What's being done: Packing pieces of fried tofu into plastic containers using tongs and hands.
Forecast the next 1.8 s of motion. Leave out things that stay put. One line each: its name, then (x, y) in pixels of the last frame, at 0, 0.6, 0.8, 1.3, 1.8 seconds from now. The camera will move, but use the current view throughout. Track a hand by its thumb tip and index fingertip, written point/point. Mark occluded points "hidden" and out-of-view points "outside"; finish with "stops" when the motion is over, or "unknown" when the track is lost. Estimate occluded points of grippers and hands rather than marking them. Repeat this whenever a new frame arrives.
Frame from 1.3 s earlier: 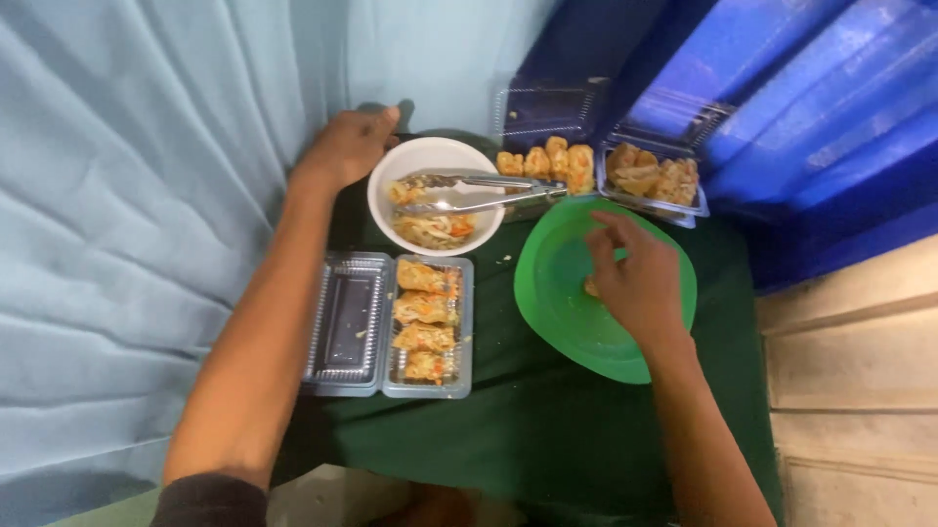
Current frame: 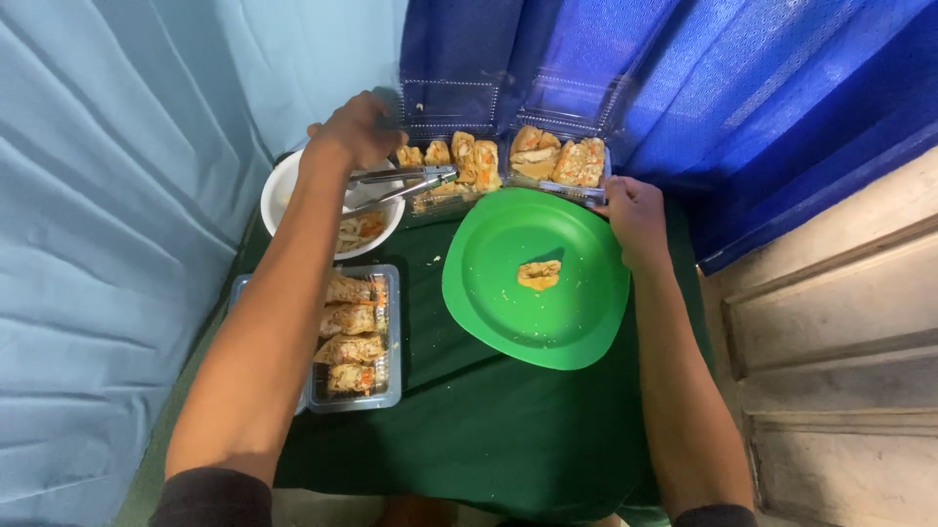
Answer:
metal tongs: (393, 186) (377, 193) (370, 192) (361, 196) (361, 196)
green plastic plate: (536, 277) (526, 286) (499, 290) (482, 296) (491, 305)
left hand: (400, 141)/(389, 120) (316, 167)/(345, 155) (290, 171)/(319, 157) (289, 204)/(293, 188) (375, 421)/(365, 369)
right hand: (613, 181)/(598, 193) (599, 252)/(598, 239) (573, 257)/(572, 241) (559, 262)/(559, 246) (570, 267)/(568, 250)

